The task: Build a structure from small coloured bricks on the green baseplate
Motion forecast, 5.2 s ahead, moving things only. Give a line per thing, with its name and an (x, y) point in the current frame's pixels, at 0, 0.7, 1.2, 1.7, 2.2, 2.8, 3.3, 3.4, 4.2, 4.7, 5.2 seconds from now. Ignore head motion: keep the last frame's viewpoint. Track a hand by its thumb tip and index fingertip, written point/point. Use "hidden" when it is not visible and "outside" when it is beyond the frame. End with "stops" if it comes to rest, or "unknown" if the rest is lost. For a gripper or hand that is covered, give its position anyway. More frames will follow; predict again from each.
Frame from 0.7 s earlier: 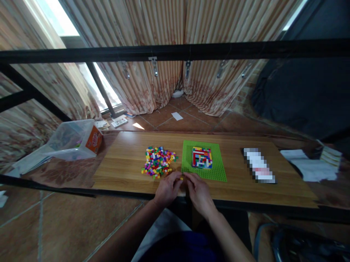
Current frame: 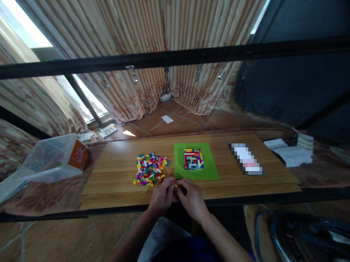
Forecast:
small yellow brick: (176, 186) (209, 176) (206, 164) (201, 164) (201, 163) hidden hidden hidden hidden hidden hidden
small pale brick: hidden hidden hidden hidden hidden hidden hidden hidden (176, 177) (205, 166) (203, 166)
left hand: (173, 186)/(177, 182) (176, 188)/(177, 183) (176, 187)/(177, 184) (175, 188)/(177, 184) (175, 188)/(177, 185) (176, 191)/(178, 187) (157, 201)/(161, 197) (152, 201)/(155, 197) (140, 192)/(142, 189) (133, 177)/(132, 176) (136, 177)/(136, 177)
right hand: (177, 189)/(173, 186) (208, 176)/(206, 172) (206, 164)/(205, 164) (203, 164)/(203, 162) (202, 164)/(203, 162) (190, 163)/(194, 153) (187, 173)/(185, 163) (187, 173)/(185, 166) (178, 180)/(174, 179) (208, 169)/(205, 166) (204, 167)/(203, 168)

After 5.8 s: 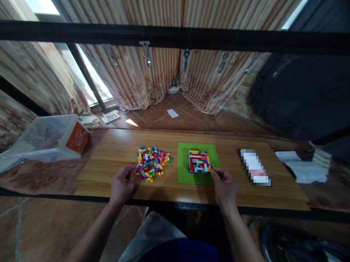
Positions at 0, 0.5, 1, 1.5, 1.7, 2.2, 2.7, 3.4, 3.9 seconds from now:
tiny light-coloured brick: hidden hidden hidden hidden (161, 173) (166, 175) (213, 170) (208, 168) hidden
right hand: (212, 170)/(212, 170) (210, 169)/(211, 169) (213, 169)/(213, 170) (165, 178)/(159, 176) (163, 175)/(158, 176) (171, 179)/(164, 176) (215, 172)/(213, 169) (209, 168)/(210, 167) (216, 166)/(211, 168)

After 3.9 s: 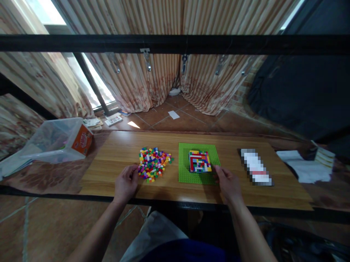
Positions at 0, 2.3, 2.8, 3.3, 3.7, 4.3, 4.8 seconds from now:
small white brick: hidden hidden hidden (160, 184) (160, 180) (161, 174) hidden
left hand: (138, 170)/(139, 170) (139, 171)/(141, 171) (141, 174)/(143, 172) (147, 182)/(150, 174) (165, 194)/(172, 195) (163, 182)/(168, 180) (162, 183)/(167, 179)
right hand: (216, 166)/(212, 168) (154, 225)/(141, 221) (161, 177)/(158, 175) (164, 187)/(160, 177) (170, 195)/(168, 185) (167, 166)/(165, 164) (171, 167)/(166, 165)

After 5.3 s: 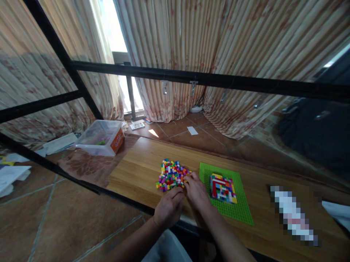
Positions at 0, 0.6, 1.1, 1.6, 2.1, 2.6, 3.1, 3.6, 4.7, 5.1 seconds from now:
long yellow brick: (188, 184) (191, 192) (204, 213) (223, 202) (224, 191) (223, 190) (223, 192) (222, 191) (222, 195) (222, 195)
left hand: (181, 200)/(187, 198) (181, 198)/(186, 195) (203, 216)/(207, 211) (220, 202)/(224, 202) (212, 188)/(215, 183) (218, 188)/(214, 178) (218, 188)/(212, 179) (218, 189)/(213, 181) (175, 200)/(163, 171) (180, 194)/(170, 168)
right hand: (186, 183)/(182, 182) (194, 186)/(190, 185) (212, 212)/(208, 209) (231, 203)/(225, 201) (231, 192)/(226, 191) (229, 191)/(223, 191) (232, 191)/(231, 190) (228, 190)/(227, 189) (195, 191)/(192, 179) (183, 186)/(183, 169)

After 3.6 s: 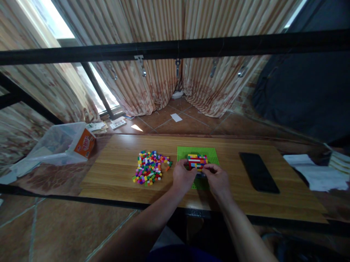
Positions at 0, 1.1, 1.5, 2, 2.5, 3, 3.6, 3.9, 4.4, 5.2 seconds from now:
short yellow brick: hidden hidden hidden hidden hidden hidden hidden hidden (158, 182) (166, 190)
small purple brick: hidden hidden hidden hidden hidden hidden hidden hidden (151, 178) (159, 188)
left hand: (194, 169)/(190, 163) (154, 190)/(139, 165) (159, 183)/(145, 160) (142, 172)/(137, 160) (130, 169)/(133, 162) (135, 171)/(134, 163) (143, 173)/(143, 168) (141, 175)/(141, 167) (156, 182)/(157, 182) (164, 187)/(163, 191)
right hand: (203, 168)/(203, 167) (171, 177)/(167, 166) (162, 175)/(160, 158) (166, 167)/(164, 160) (144, 186)/(141, 178) (148, 177)/(147, 172) (158, 172)/(154, 166) (157, 176)/(160, 162) (161, 183)/(164, 175) (167, 189)/(165, 193)

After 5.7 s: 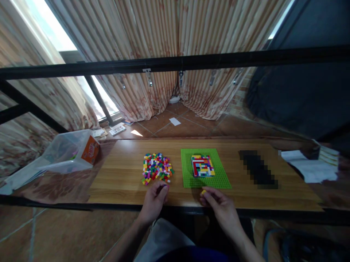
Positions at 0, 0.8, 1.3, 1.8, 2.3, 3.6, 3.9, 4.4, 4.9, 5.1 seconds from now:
short yellow brick: (203, 193) (208, 172) (207, 172) (208, 172) (207, 172) hidden hidden hidden hidden hidden
right hand: (205, 193)/(203, 189) (209, 174)/(209, 173) (209, 175)/(209, 174) (208, 175)/(210, 176) (211, 167)/(214, 167) (169, 186)/(165, 183) (168, 187)/(164, 185) (168, 188)/(165, 186) (175, 179)/(172, 179) (173, 177)/(170, 178)

